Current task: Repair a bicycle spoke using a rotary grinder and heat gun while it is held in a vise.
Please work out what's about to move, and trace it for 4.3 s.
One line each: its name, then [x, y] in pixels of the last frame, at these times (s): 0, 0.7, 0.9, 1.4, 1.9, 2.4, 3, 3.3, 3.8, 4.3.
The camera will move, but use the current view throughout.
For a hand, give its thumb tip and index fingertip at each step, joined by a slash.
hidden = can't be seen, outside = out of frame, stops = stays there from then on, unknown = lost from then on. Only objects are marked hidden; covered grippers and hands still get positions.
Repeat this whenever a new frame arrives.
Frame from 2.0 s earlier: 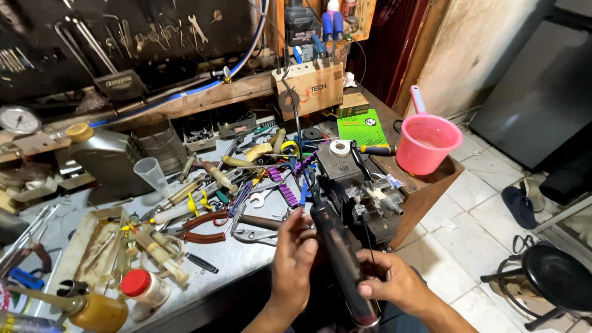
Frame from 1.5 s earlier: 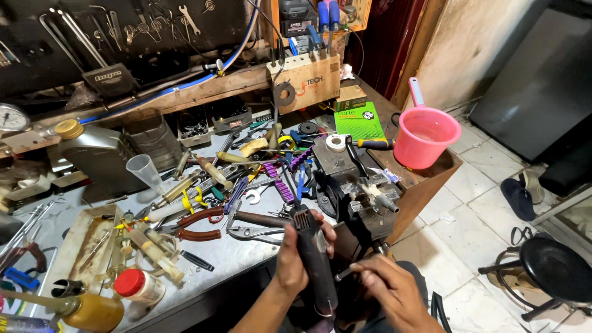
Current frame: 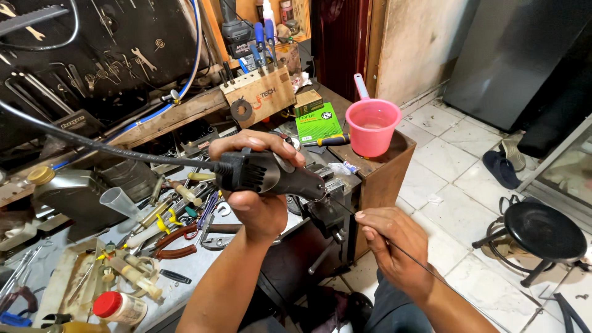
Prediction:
black corded rotary grinder: [276, 177] [356, 133] [358, 127] [340, 116] [338, 108] [292, 132] [274, 142] [276, 136] [254, 158] [243, 158]
thin black bicycle spoke: [430, 272] [429, 268] [420, 283] [412, 281] [410, 280] [410, 281] [412, 281] [406, 278] [422, 298] [437, 297]
left hand: [237, 201]/[256, 150] [373, 155]/[369, 116] [379, 150]/[377, 110] [358, 131]/[354, 107] [352, 122]/[354, 103] [265, 86]/[287, 79] [263, 134]/[260, 115] [270, 132]/[265, 123] [254, 166]/[252, 142] [242, 164]/[241, 141]
right hand: [368, 231]/[360, 220] [400, 267]/[389, 271] [399, 280]/[388, 285] [390, 282]/[382, 288] [388, 281]/[381, 288] [388, 281]/[380, 288] [389, 280]/[380, 286] [384, 278]/[376, 287] [398, 291]/[388, 298] [405, 295]/[394, 299]

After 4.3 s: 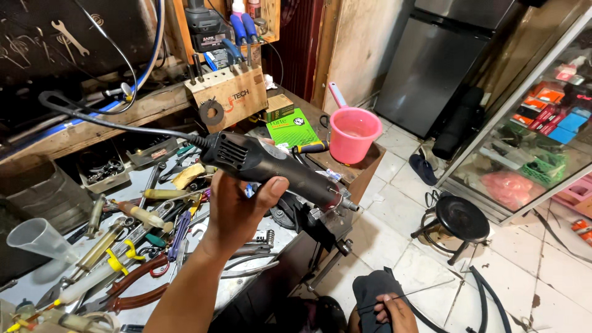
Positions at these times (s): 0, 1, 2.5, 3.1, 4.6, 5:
black corded rotary grinder: [276, 172] [283, 173] [287, 178] stops
left hand: [279, 181]/[268, 152] [286, 183]/[278, 155] [297, 191]/[278, 159] stops
right hand: [387, 295]/[376, 300] [401, 296]/[393, 304] stops

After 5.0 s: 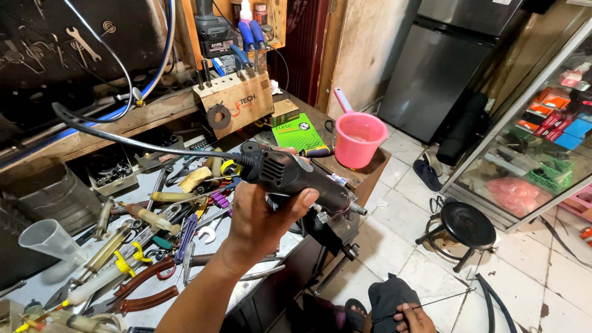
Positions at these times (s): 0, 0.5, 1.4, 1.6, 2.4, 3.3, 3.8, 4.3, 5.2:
left hand: [311, 194]/[291, 159] [311, 195]/[290, 159] [313, 196]/[297, 163] [316, 199]/[305, 166] [318, 202]/[307, 171] [317, 201]/[304, 173] [319, 200]/[311, 170] [316, 199]/[306, 172] [316, 199]/[310, 171]

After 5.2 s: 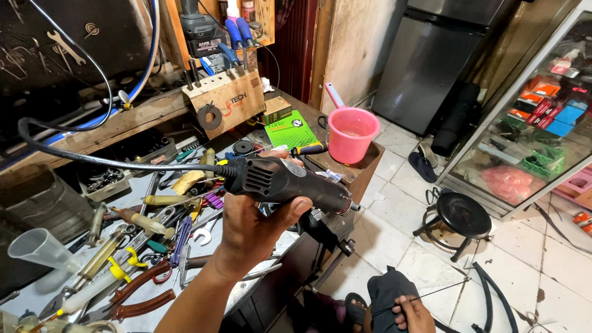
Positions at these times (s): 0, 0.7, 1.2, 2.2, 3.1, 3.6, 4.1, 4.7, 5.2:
thin black bicycle spoke: [422, 296] hidden hidden [413, 299] [413, 301] [409, 301] [407, 302] [423, 292] [507, 255]
left hand: [303, 199]/[297, 170] [303, 194]/[287, 160] [294, 185]/[277, 152] [305, 198]/[298, 169] [300, 195]/[285, 160] [304, 196]/[292, 166] [309, 196]/[288, 156] [307, 195]/[295, 162] [305, 191]/[294, 164]
right hand: [402, 295]/[396, 302] [393, 303]/[376, 296] outside [400, 297]/[387, 305] [402, 301]/[388, 302] [395, 302]/[388, 303] [393, 301]/[388, 304] [405, 294]/[395, 285] [468, 243]/[458, 225]

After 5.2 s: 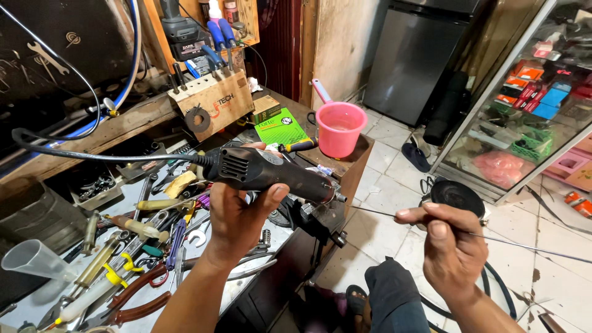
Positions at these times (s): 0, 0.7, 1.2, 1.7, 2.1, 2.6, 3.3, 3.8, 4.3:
black corded rotary grinder: [273, 175] [273, 175] [275, 184] [274, 198] [275, 197] [277, 197] [274, 194] [280, 198] [267, 204]
thin black bicycle spoke: [476, 235] [474, 233] [488, 236] [469, 221] [464, 222] [476, 252] [470, 232] [486, 229] [482, 241]
left hand: [280, 186]/[268, 161] [280, 187]/[269, 160] [277, 189]/[264, 187] [280, 198]/[252, 182] [282, 197]/[254, 179] [274, 202]/[253, 185] [276, 198]/[246, 172] [279, 204]/[259, 194] [263, 215]/[240, 201]
right hand: [440, 226]/[431, 210] [427, 219]/[420, 205] [417, 220]/[408, 206] [420, 212]/[407, 194] [404, 210]/[396, 202] [407, 231]/[401, 219] [397, 218]/[391, 210] [400, 214]/[396, 207] [394, 214]/[389, 211]

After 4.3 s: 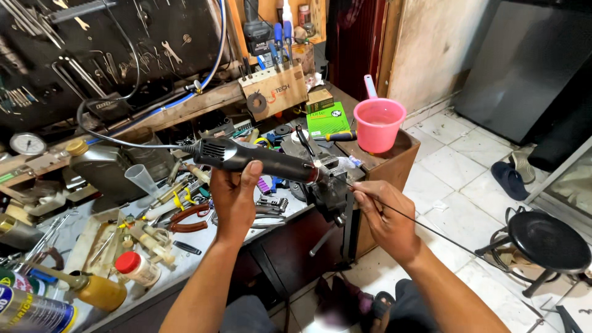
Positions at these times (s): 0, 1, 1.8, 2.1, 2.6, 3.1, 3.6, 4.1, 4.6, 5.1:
black corded rotary grinder: [259, 162] [261, 157] [259, 157] [257, 159] [256, 161] [260, 162] [257, 163] [279, 166] [347, 140] [339, 140]
thin black bicycle spoke: [437, 233] [424, 227] [430, 231] [431, 231] [415, 249] [454, 250] [431, 242] [454, 235] [468, 227] [460, 234]
left hand: [253, 168]/[241, 156] [260, 159]/[247, 142] [257, 158]/[243, 139] [255, 161]/[241, 141] [257, 162]/[244, 145] [258, 166]/[247, 149] [254, 173]/[239, 155] [288, 173]/[265, 142] [360, 165]/[343, 123] [358, 165]/[340, 120]
right hand: [359, 191]/[354, 187] [350, 191]/[340, 182] [351, 189]/[343, 177] [370, 196]/[359, 178] [353, 204]/[349, 189] [367, 201]/[365, 193] [365, 197]/[361, 191] [373, 198]/[372, 190] [386, 200]/[383, 195] [375, 198]/[374, 189]

